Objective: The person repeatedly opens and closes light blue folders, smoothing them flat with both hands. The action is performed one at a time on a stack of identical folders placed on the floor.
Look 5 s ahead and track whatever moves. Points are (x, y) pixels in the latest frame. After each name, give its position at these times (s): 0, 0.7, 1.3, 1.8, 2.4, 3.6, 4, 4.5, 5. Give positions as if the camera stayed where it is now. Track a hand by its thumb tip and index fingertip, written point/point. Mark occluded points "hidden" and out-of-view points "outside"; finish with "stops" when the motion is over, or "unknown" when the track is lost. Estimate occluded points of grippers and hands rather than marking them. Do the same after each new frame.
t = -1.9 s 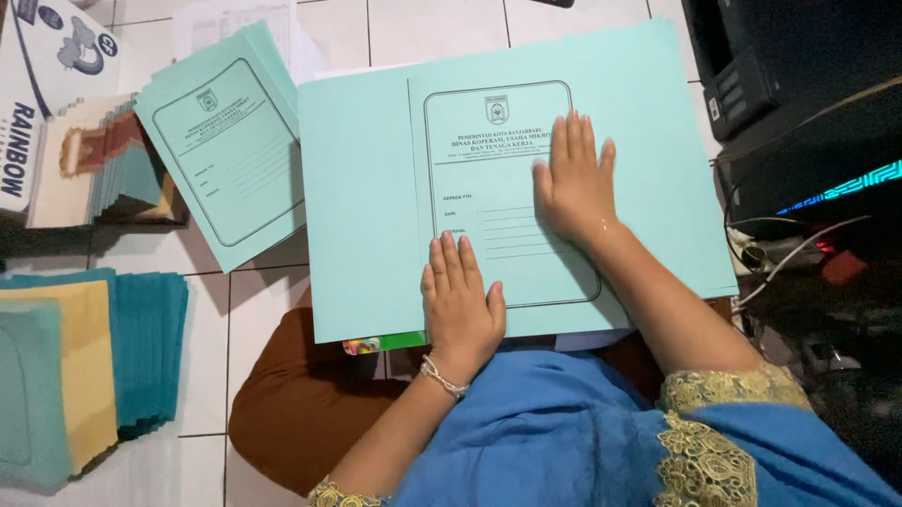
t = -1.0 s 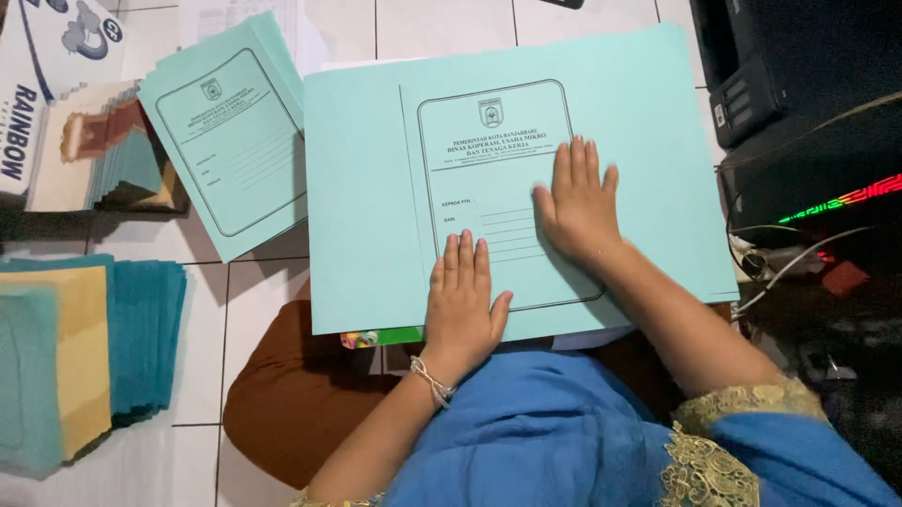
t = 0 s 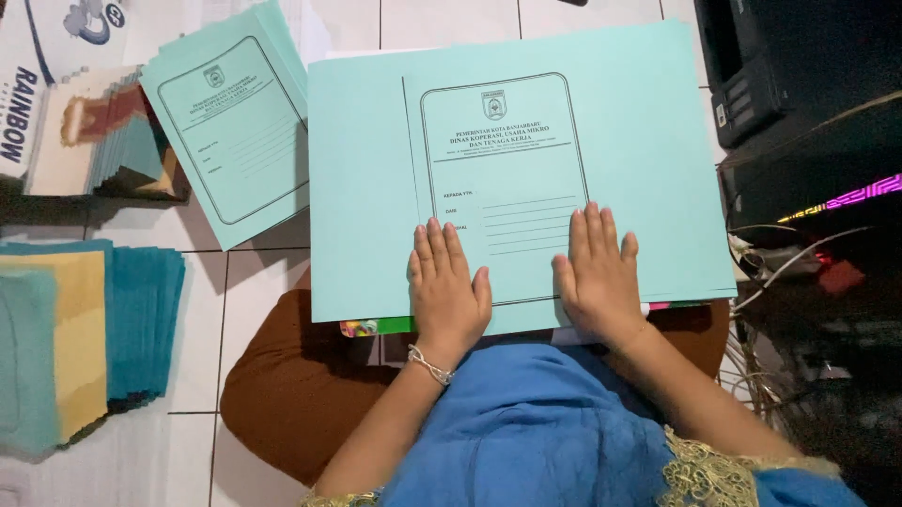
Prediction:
light blue paper folder: (502, 190) (522, 204) (527, 192) (525, 190) (450, 172) (216, 138) stops
light blue paper folder: (361, 190) (361, 190) (361, 190) (361, 190) (361, 190) (361, 190) (492, 170) (479, 178) (490, 174)
left hand: (484, 271)/(449, 227) (485, 194)/(443, 159) (487, 283)/(462, 235) (473, 267)/(448, 235) (388, 300)/(374, 286) (456, 242)/(375, 201) (519, 259)/(470, 197) (486, 279)/(444, 214) (494, 266)/(437, 213)
right hand: (558, 257)/(574, 215) (564, 272)/(579, 228) (562, 258)/(577, 217) (601, 254)/(609, 211) (567, 269)/(574, 236) (556, 247)/(585, 180) (624, 241)/(663, 204) (586, 135)/(634, 106) (594, 226)/(647, 189)

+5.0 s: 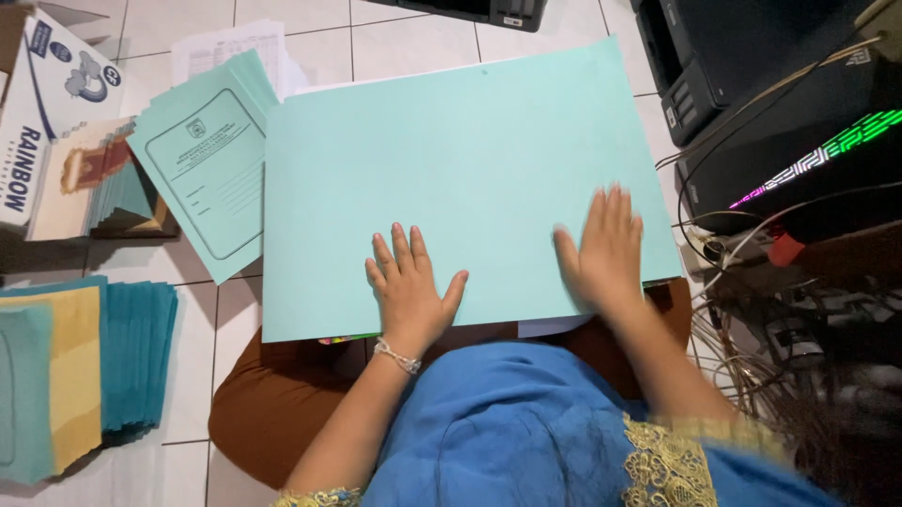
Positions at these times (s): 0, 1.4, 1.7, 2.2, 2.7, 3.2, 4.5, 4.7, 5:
light blue paper folder: (458, 194) (456, 202) (452, 201) (470, 212) (471, 204) (467, 196) (462, 177) stops
left hand: (467, 275)/(413, 233) (481, 272)/(442, 226) (481, 273)/(440, 226) (494, 144)/(451, 110) (513, 292)/(486, 236) (512, 281)/(480, 226) (448, 206)/(434, 169) (469, 229)/(422, 193) (469, 232)/(424, 194)
right hand: (555, 231)/(600, 194) (534, 152)/(569, 119) (530, 90)/(569, 61) (549, 299)/(591, 250) (541, 196)/(582, 166) (541, 211)/(579, 172) (620, 196)/(568, 177) (616, 189)/(569, 174) (476, 256)/(502, 210)

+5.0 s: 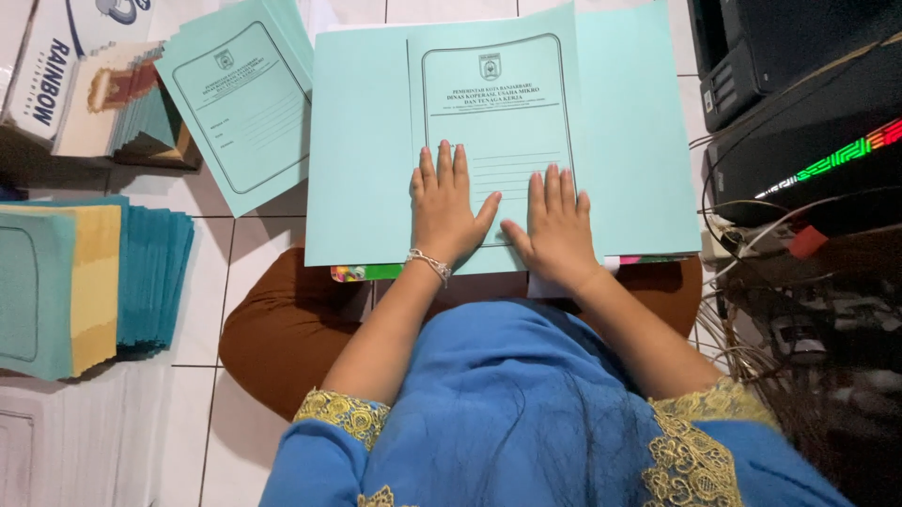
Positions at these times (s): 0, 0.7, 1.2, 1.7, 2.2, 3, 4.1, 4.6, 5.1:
light blue paper folder: (496, 145) (500, 177) (493, 216) (542, 184) (562, 163) (511, 162) (521, 163) (520, 162) (518, 174)
left hand: (500, 195)/(458, 151) (490, 197)/(445, 163) (478, 172)/(456, 140) (529, 265)/(513, 216) (557, 253)/(549, 210) (477, 233)/(440, 197) (485, 238)/(468, 198) (486, 234)/(465, 195) (496, 101)/(474, 72)
right hand: (504, 222)/(536, 178) (530, 223)/(546, 183) (520, 277)/(534, 237) (574, 107)/(593, 76) (562, 240)/(575, 204) (531, 141)/(557, 113) (548, 229)/(571, 196) (548, 108)/(572, 80) (546, 247)/(566, 212)

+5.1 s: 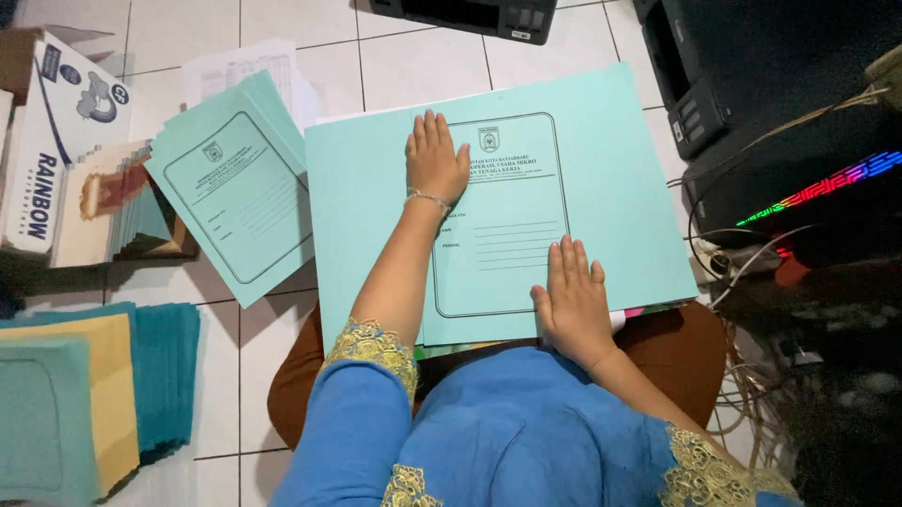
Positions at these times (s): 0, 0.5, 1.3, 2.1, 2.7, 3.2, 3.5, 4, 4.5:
left hand: (466, 144)/(440, 118) (506, 290)/(501, 248) (487, 281)/(458, 243) (497, 278)/(475, 240) (483, 286)/(455, 247) (492, 273)/(456, 236) (467, 148)/(437, 121) (509, 287)/(505, 245) (427, 298)/(408, 295)
right hand: (537, 287)/(552, 248) (508, 283)/(511, 246) (529, 198)/(550, 163) (537, 263)/(555, 228) (511, 145)/(530, 117) (542, 275)/(558, 239) (542, 276)/(559, 239) (517, 268)/(513, 232) (620, 264)/(626, 255)

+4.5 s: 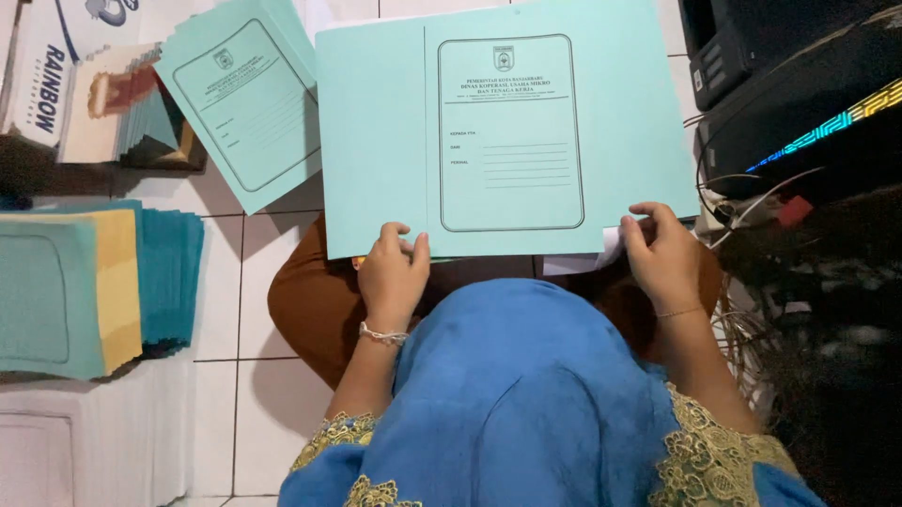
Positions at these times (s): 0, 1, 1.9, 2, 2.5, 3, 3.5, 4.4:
light blue paper folder: (510, 135) (230, 117) (227, 132) stops
light blue paper folder: (374, 141) (374, 141) (483, 149) (488, 148) (467, 167) (462, 165) (477, 180) (468, 173)
left hand: (428, 237)/(409, 234) (239, 235)/(240, 232) (510, 213)/(485, 166) (528, 209)/(502, 158) (477, 244)/(446, 194) (477, 239)/(443, 190) (496, 112)/(458, 76) (500, 261)/(468, 206)
right hand: (625, 220)/(631, 212) (348, 141)/(339, 125) (621, 175)/(636, 156) (609, 192)/(637, 162) (545, 236)/(590, 200) (561, 88)/(606, 57) (572, 237)/(617, 202) (562, 58)/(603, 29)

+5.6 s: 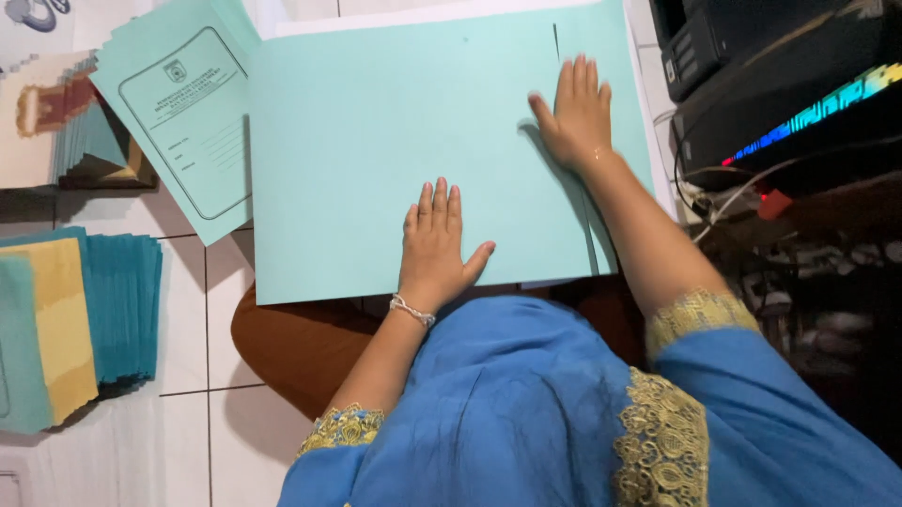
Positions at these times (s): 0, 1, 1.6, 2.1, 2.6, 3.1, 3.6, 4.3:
light blue paper folder: (451, 155) (440, 157) (451, 159) (452, 146) (451, 136) (483, 139) (494, 134) (497, 157)
left hand: (491, 243)/(455, 188) (492, 247)/(453, 192) (490, 112)/(443, 78) (495, 289)/(505, 249) (259, 251)/(238, 247) (418, 168)/(399, 125) (485, 187)/(440, 143) (487, 210)/(443, 161)
right hand: (533, 94)/(569, 60) (533, 39)/(572, 8) (549, 214)/(583, 167) (550, 205)/(581, 158) (542, 191)/(574, 148) (541, 193)/(564, 154) (621, 146)/(599, 130) (509, 49)/(534, 16)

